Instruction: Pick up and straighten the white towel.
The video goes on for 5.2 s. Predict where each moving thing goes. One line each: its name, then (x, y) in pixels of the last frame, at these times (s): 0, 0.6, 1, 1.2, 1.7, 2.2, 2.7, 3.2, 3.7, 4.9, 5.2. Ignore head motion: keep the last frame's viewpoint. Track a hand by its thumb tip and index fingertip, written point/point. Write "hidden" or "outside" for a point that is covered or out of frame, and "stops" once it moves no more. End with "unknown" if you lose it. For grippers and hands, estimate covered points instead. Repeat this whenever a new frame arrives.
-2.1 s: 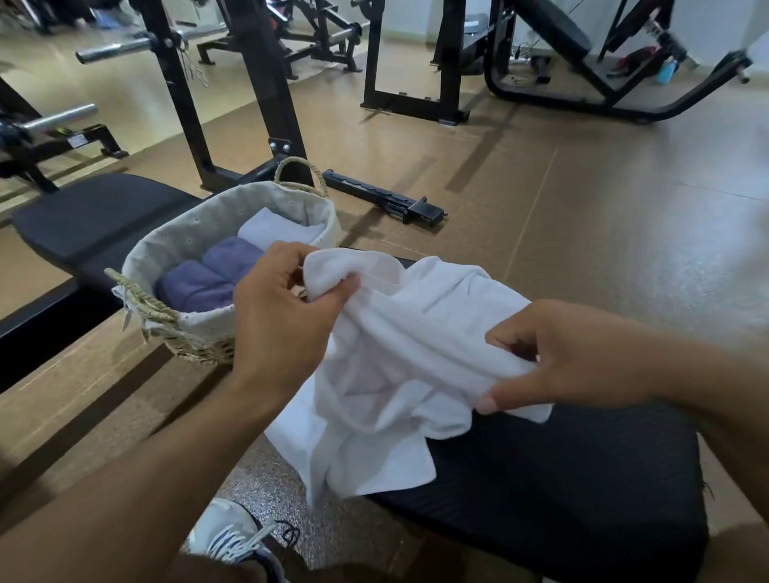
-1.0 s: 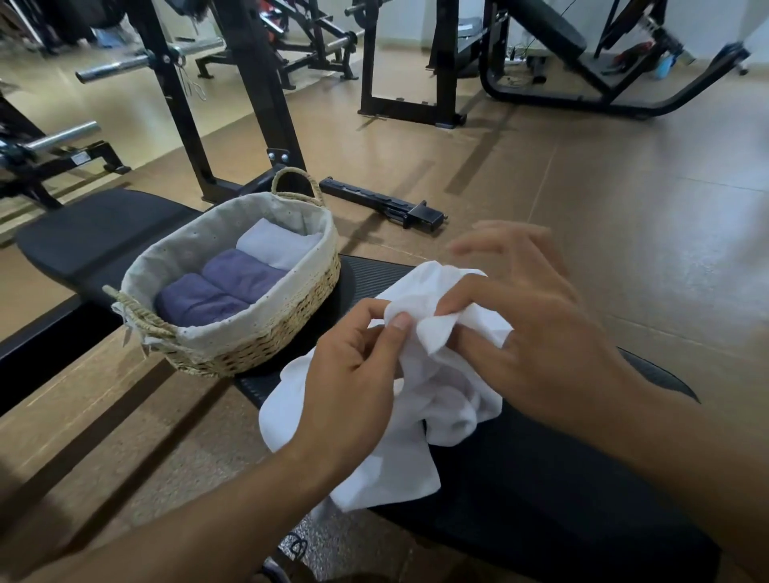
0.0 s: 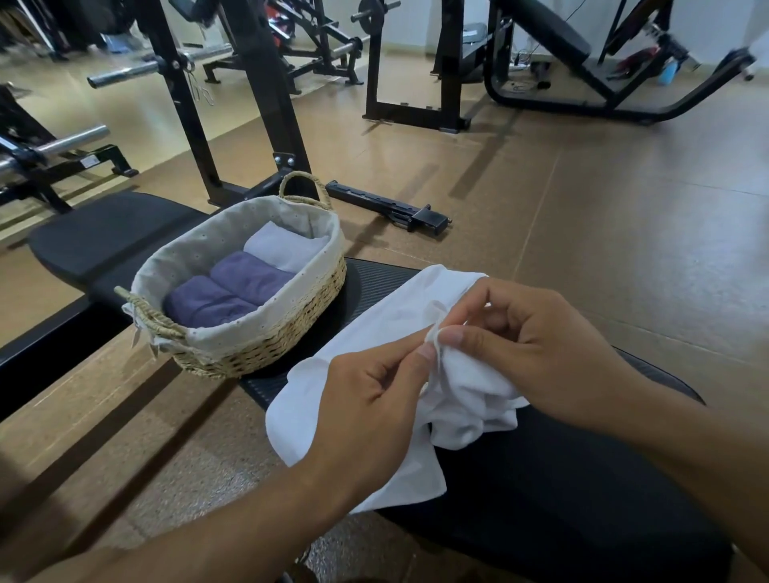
white towel: (466, 387) (471, 384) (420, 381) (419, 415) (426, 402) (421, 400) (417, 321) (628, 563) (476, 421) (455, 458) (448, 461)
left hand: (423, 345)/(459, 332) (445, 345)/(458, 342) (321, 278)/(337, 286) (308, 280)/(325, 287) (308, 271)/(326, 286) (305, 269)/(325, 283) (231, 191)/(265, 197) (149, 188)/(238, 212) (351, 284)/(342, 305) (439, 353)/(434, 357) (429, 352)/(448, 368)
right hand: (442, 331)/(447, 341) (456, 341)/(473, 353) (491, 431)/(524, 387) (522, 465)/(563, 405) (550, 333)/(549, 302) (553, 360)/(579, 343) (637, 190)/(634, 195) outside (567, 289)/(587, 301) (439, 346)/(444, 351) (418, 383)/(439, 357)

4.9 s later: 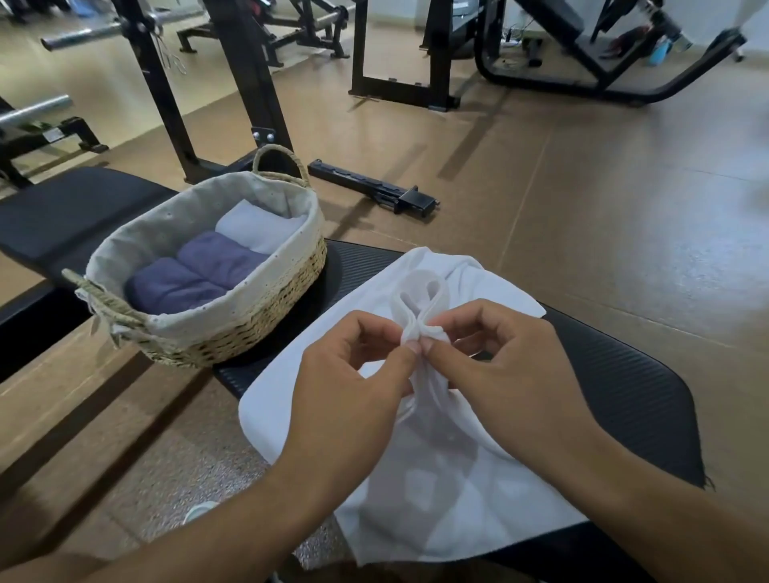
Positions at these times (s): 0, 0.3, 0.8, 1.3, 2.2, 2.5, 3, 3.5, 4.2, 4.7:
white towel: (435, 451) (428, 455) (423, 451) (430, 454) (446, 417) (449, 411) (438, 444) (435, 448) (433, 454) (421, 438)
left hand: (420, 339)/(414, 344) (408, 339)/(429, 356) (438, 352)/(402, 340) (430, 362)/(403, 342) (328, 291)/(330, 295) (330, 280)/(333, 291) (412, 336)/(411, 348) (409, 331)/(418, 335) (388, 342)/(437, 347) (376, 329)/(397, 285)
right hand: (420, 333)/(425, 337) (397, 372)/(420, 344) (413, 351)/(411, 346) (428, 333)/(404, 340) (500, 285)/(506, 291) (507, 265)/(519, 265) (421, 334)/(443, 334) (420, 328)/(433, 331) (403, 355)/(434, 336) (430, 335)/(446, 332)

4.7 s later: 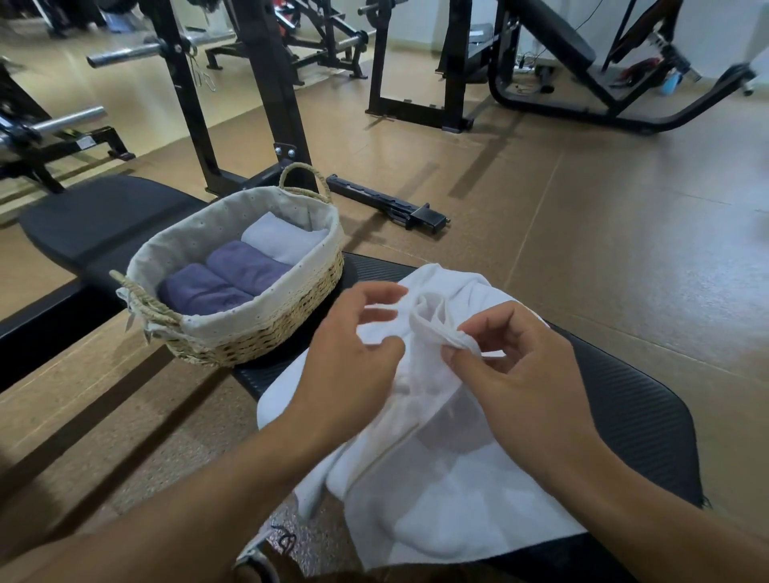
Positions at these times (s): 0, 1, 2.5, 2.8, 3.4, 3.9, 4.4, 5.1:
white towel: (433, 439) (470, 447) (400, 421) (420, 383) (458, 432) stops
left hand: (393, 338)/(414, 297) (476, 316)/(395, 291) (370, 274)/(337, 282) (332, 283)/(322, 278) (364, 377)/(355, 364) (347, 368)/(351, 366) (355, 367)/(343, 367) (354, 391)/(347, 389)
right hand: (443, 344)/(459, 342) (537, 305)/(519, 275) (468, 460)/(452, 433) (526, 385)/(516, 379) (556, 377)/(559, 356) (550, 382)/(553, 365) (544, 367)/(556, 362) (562, 380)/(561, 378)

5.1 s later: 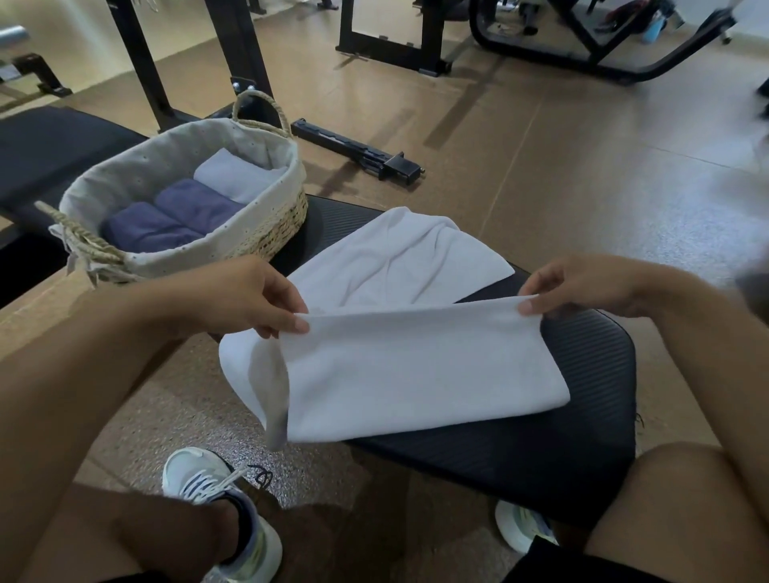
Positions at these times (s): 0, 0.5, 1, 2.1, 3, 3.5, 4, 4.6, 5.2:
white towel: (421, 367) (425, 370) (424, 371) (425, 354) (420, 341) (428, 292) (429, 291) (407, 315) (405, 310)
left hand: (315, 329)/(308, 327) (309, 362)/(306, 327) (327, 321)/(308, 319) (310, 333)/(294, 313) (308, 313)/(303, 300) (298, 220)/(312, 236) (339, 228)/(317, 255) (381, 266)/(364, 276) (373, 274)/(382, 284)
right hand: (519, 316)/(519, 314) (535, 321)/(522, 323) (525, 324)/(530, 315) (536, 298)/(554, 285) (520, 279)/(535, 281) (538, 217)/(515, 239) (502, 200)/(514, 224) (399, 255)/(427, 264) (360, 311)/(405, 267)

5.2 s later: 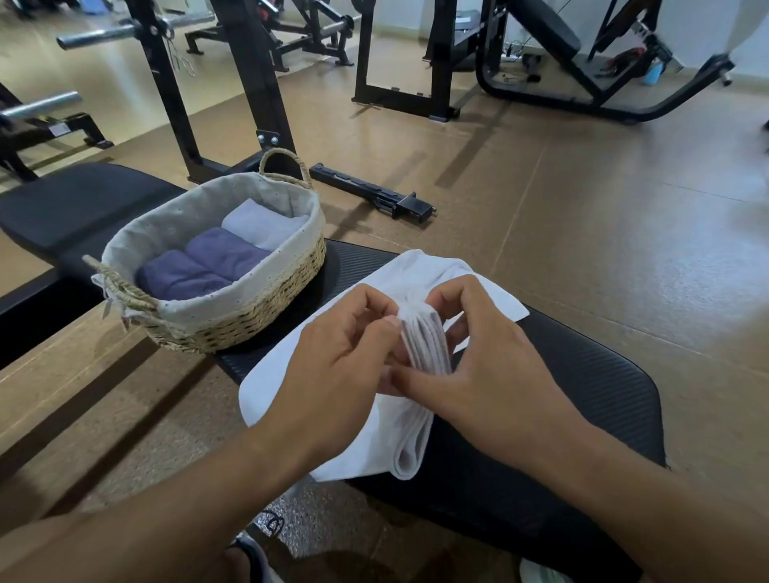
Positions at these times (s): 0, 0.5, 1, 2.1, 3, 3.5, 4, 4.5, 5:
white towel: (423, 361) (451, 386) (436, 396) (418, 378) (429, 355) (427, 371) (430, 364) (410, 351) (411, 377)
left hand: (391, 326)/(400, 334) (430, 379)/(407, 342) (423, 369)/(406, 358) (387, 353)/(373, 333) (361, 341)/(390, 333) (378, 431)/(386, 369) (392, 386)/(412, 345) (387, 342)/(388, 303) (402, 356)/(395, 335)
right hand: (380, 363)/(422, 318) (442, 330)/(433, 292) (475, 384)/(462, 357) (453, 371)/(452, 332) (470, 337)/(468, 328) (480, 404)/(463, 369) (455, 371)/(470, 361) (431, 375)/(424, 329) (436, 396)/(420, 369)

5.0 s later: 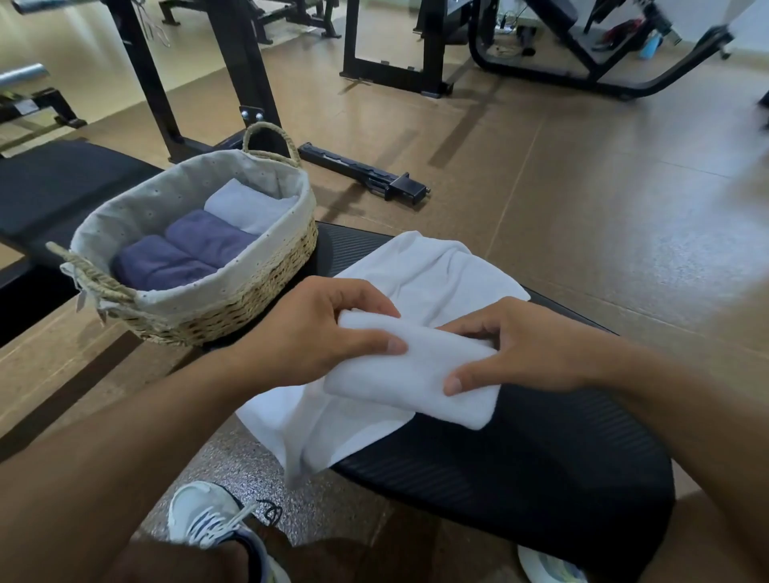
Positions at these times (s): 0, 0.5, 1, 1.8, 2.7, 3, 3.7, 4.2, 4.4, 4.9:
white towel: (415, 369) (425, 380) (409, 366) (177, 182) (144, 229) (137, 228) (171, 230) (163, 247) stops
white towel: (402, 291) (402, 291) (402, 291) (402, 291) (402, 291) (402, 291) (402, 291) (402, 291) (402, 291) (415, 344)
left hand: (404, 346)/(396, 324) (418, 340)/(402, 340) (410, 311)/(387, 309) (29, 205)/outside (133, 256)/(122, 270) (135, 263)/(125, 273) (169, 246)/(166, 243) (336, 295)/(336, 262) (379, 369)/(354, 339) (352, 344)/(353, 335)
right hand: (442, 389)/(423, 360) (431, 362)/(401, 338) (412, 342)/(394, 292) (174, 146)/(163, 111) (164, 291)/(150, 224) (146, 298)/(159, 237) (231, 248)/(212, 211) (415, 332)/(398, 281) (414, 332)/(407, 301) (441, 380)/(448, 376)

